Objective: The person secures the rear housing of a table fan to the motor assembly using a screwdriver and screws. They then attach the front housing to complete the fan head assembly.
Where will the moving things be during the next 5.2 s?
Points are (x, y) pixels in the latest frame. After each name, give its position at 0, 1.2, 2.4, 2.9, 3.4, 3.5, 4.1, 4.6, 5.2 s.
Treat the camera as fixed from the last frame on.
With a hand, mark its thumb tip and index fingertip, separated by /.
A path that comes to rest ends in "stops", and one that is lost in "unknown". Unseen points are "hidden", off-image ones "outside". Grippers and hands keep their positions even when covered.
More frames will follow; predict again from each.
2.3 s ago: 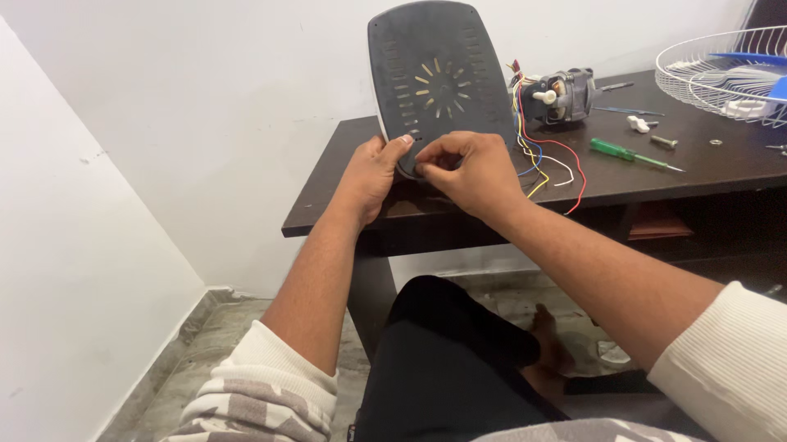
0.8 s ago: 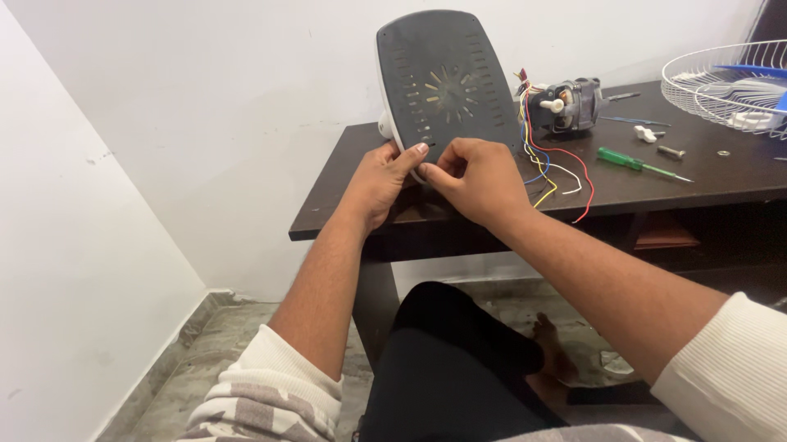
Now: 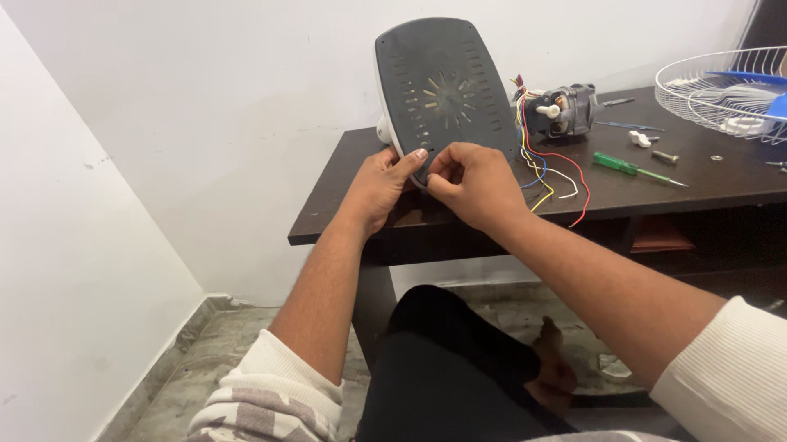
green-handled screwdriver: (633, 169) (633, 169) hidden (589, 142) (476, 147) (477, 156) (477, 163) (479, 165) (488, 168)
small silver screw: hidden hidden (424, 173) (422, 172) (429, 169) (428, 167) (430, 169) (434, 163) (440, 167)
left hand: (422, 150)/(429, 153) (423, 145)/(430, 149) (413, 150)/(420, 150) (412, 154)/(419, 153) (431, 178)/(421, 149) (434, 177)/(426, 151) (429, 175)/(424, 148) (448, 125)/(449, 122) (446, 140)/(440, 137)
right hand: (433, 179)/(438, 175) (433, 174)/(446, 171) (588, 138)/(592, 118) (599, 154)/(604, 146) (464, 142)/(477, 144) (467, 154)/(481, 151) (472, 168)/(475, 156) (472, 164)/(475, 159) (484, 168)/(490, 165)

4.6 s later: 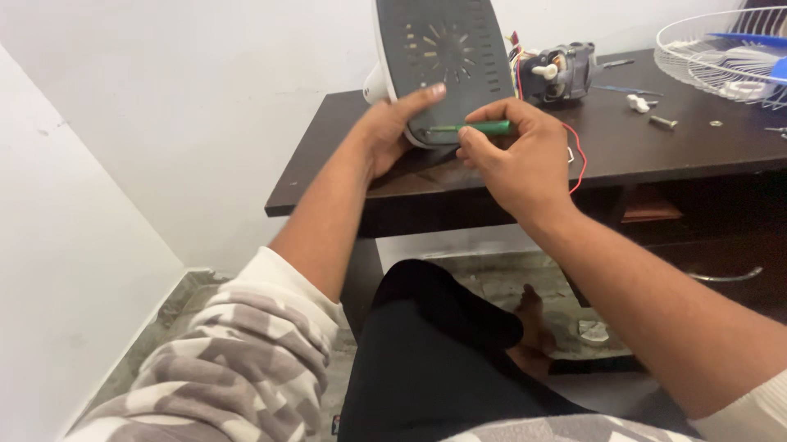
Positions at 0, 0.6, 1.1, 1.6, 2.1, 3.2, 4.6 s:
table fan base with dark vented plate: (439, 58) (434, 52) (428, 53) (428, 56) (424, 52) (426, 48) (429, 46)
left hand: (438, 90)/(439, 88) (435, 108)/(429, 106) stops
right hand: (463, 131)/(467, 125) (476, 136)/(483, 133) (466, 146)/(473, 141) (468, 138)/(473, 136) (466, 122)/(481, 136) (461, 131)/(476, 138) (475, 137)/(478, 122)

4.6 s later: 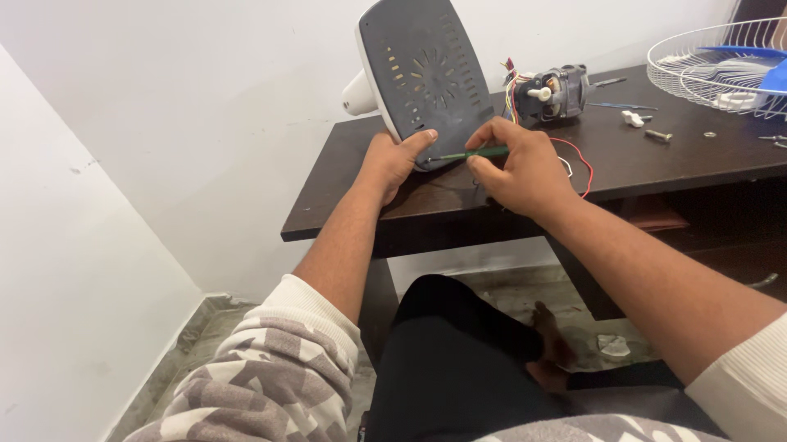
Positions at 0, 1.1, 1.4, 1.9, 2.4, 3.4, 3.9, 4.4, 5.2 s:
green-handled screwdriver: (471, 153) (469, 157) (467, 160) (458, 163) (462, 147) (464, 155) (463, 153) (453, 149) (462, 154)
right hand: (473, 163)/(476, 148) (466, 168)/(480, 140) (464, 167)/(473, 156) (463, 162)/(472, 150) (459, 153)/(465, 143) (455, 159)/(464, 154) (469, 160)/(472, 142) (449, 140)/(464, 142) (449, 156)/(459, 146)

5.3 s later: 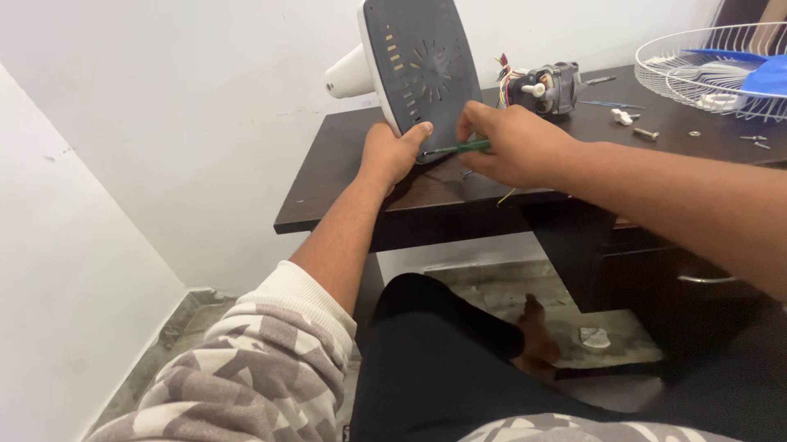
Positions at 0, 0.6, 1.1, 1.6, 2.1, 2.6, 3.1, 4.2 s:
green-handled screwdriver: (460, 147) (457, 148) (454, 143) (457, 147) (458, 147) (456, 142) (451, 143) (443, 148)
right hand: (468, 163)/(471, 138) (453, 155)/(468, 147) (451, 146)/(458, 137) (456, 159)/(469, 137) (450, 153)/(464, 145) (455, 153)/(462, 129) (442, 146)/(455, 139) (454, 140)/(465, 151)

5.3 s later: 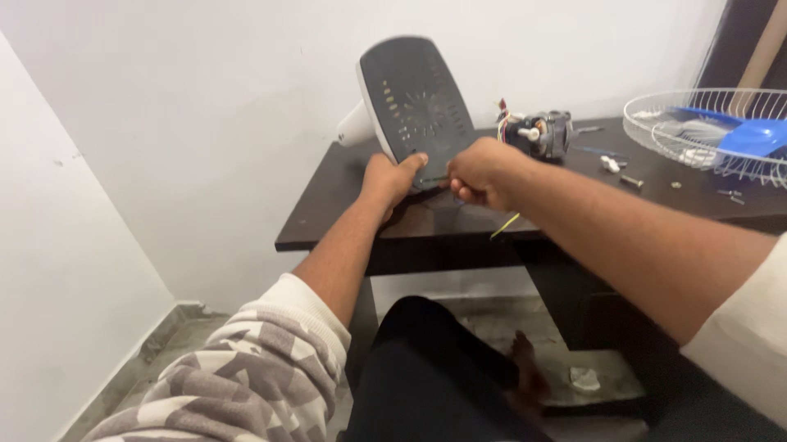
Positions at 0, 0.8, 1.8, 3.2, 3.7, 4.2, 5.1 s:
table fan base with dark vented plate: (416, 112) (415, 116) (423, 117) (432, 118) (432, 120) (434, 118) (428, 123)
green-handled screwdriver: (444, 178) (434, 183) (591, 173) (598, 187) stops
small silver screw: (422, 180) (420, 185) (409, 190) (404, 194) stops
small silver screw: hidden hidden hidden (720, 192) (708, 193) (687, 155) (491, 163)
right hand: (448, 167)/(446, 180) (437, 180)/(442, 183) (576, 179)/(579, 168) (736, 201)/(758, 196) (718, 201)/(731, 204) (688, 165)/(695, 168) (499, 166)/(498, 159)

